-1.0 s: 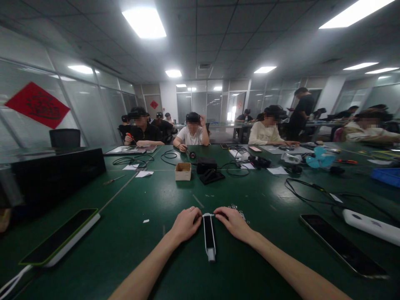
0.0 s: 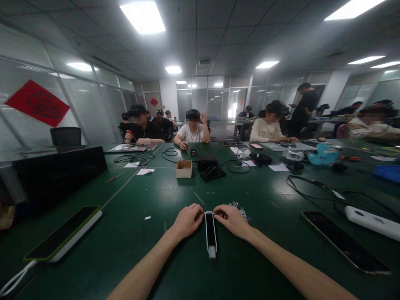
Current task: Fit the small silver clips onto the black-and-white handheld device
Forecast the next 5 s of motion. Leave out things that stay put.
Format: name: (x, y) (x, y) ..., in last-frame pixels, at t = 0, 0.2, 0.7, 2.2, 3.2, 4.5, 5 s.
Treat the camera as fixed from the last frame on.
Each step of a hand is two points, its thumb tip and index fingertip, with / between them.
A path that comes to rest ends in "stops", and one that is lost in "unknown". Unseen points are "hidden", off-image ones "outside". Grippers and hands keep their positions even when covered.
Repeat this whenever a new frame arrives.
right hand: (215, 215)/(213, 214) (215, 215)/(213, 214) (216, 215)/(213, 214) (248, 206)/(247, 209) (231, 206)/(228, 210) (218, 212)/(215, 212) (220, 211)/(215, 213)

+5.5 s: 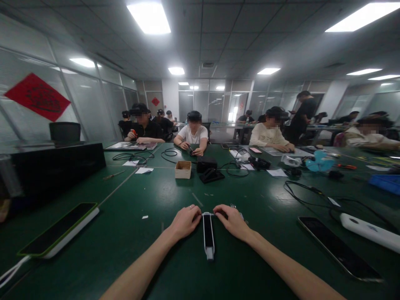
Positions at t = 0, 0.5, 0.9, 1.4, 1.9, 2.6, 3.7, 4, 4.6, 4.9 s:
small silver clip: hidden hidden hidden hidden hidden (246, 219) (214, 216) stops
right hand: (218, 214)/(213, 213) (215, 217)/(212, 214) (214, 217)/(211, 213) (214, 217)/(211, 213) (220, 213)/(216, 206) (250, 222)/(247, 222) (216, 217)/(216, 218) (216, 217)/(214, 214) stops

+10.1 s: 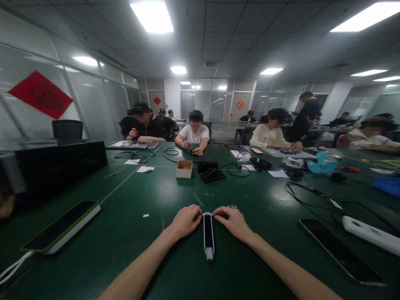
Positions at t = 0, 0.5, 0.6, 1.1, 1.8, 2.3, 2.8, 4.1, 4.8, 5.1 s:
small silver clip: hidden hidden hidden hidden hidden hidden hidden (242, 212) (217, 213) (216, 215)
right hand: (216, 216)/(212, 215) (216, 217)/(212, 213) (215, 216)/(212, 213) (214, 216)/(212, 212) (214, 217)/(211, 214) (231, 205)/(227, 200) (246, 222)/(247, 221) (248, 221)/(247, 223) (219, 214)/(217, 215) (217, 216)/(217, 216)

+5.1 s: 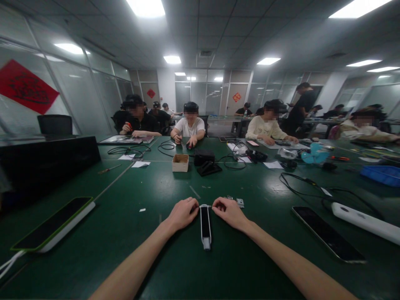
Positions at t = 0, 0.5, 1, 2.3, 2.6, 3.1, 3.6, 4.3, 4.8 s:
small silver clip: hidden hidden hidden hidden hidden hidden hidden (234, 198) (214, 205)
right hand: (213, 207)/(213, 208) (212, 208)/(210, 207) (211, 209)/(209, 206) (211, 209)/(209, 206) (212, 208)/(209, 207) (212, 208)/(209, 207) (234, 195)/(233, 195) (236, 198)/(234, 200) (215, 206)/(213, 206)

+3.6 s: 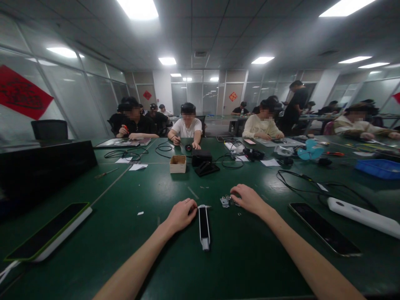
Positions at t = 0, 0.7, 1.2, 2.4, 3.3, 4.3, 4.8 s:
small silver clip: hidden (232, 197) (212, 206) (210, 207) (209, 207) stops
right hand: (232, 195)/(231, 195) (233, 198)/(232, 200) (213, 207)/(211, 207) (212, 209)/(212, 209) (210, 209)/(209, 207) (209, 209)/(206, 207) (207, 210)/(204, 206)

